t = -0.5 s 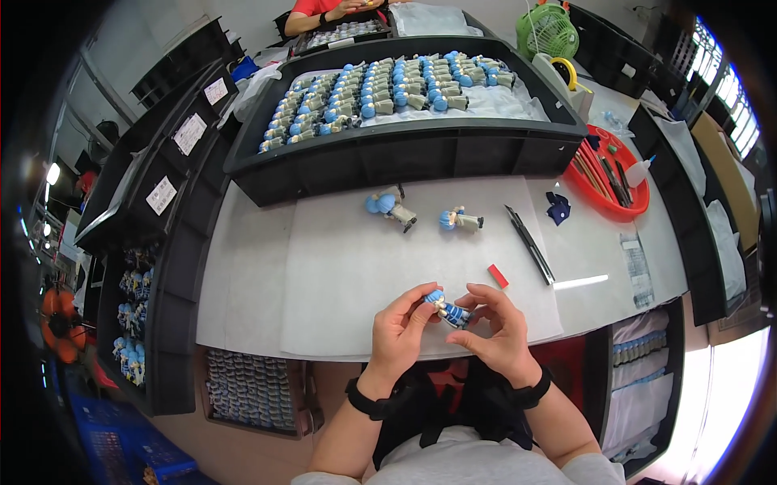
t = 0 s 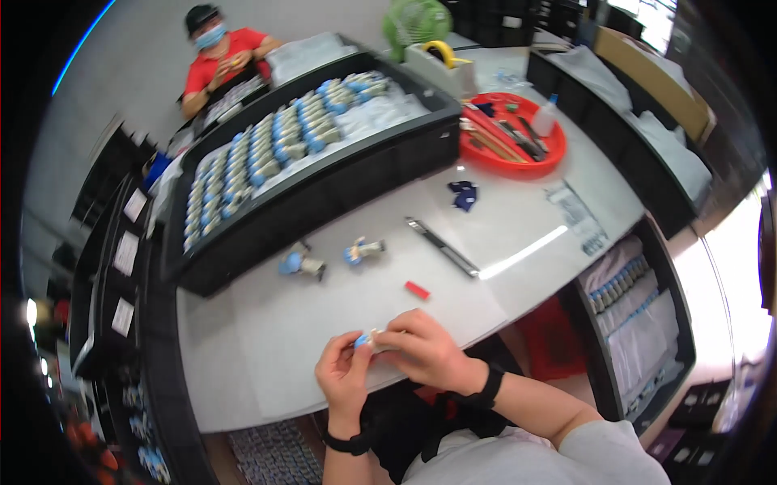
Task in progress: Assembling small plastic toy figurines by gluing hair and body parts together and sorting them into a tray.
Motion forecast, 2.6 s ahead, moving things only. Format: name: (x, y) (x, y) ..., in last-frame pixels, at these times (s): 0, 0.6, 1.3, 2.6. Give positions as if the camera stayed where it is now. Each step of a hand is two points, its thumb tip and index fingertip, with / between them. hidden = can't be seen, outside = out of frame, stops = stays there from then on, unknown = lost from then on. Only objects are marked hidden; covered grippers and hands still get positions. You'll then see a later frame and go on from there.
blue-haired toy figurine: (374, 341) (651, 304) (620, 399) hidden
blue-haired toy figurine: (306, 264) (306, 264) (306, 264) (336, 321)
left hand: (360, 345)/(356, 333) (328, 337)/(332, 337) (337, 337)/(339, 342) (326, 324)/(330, 306)
right hand: (388, 357)/(378, 336) (649, 313)/(655, 302) (619, 400)/(622, 395) (426, 347)/(418, 327)

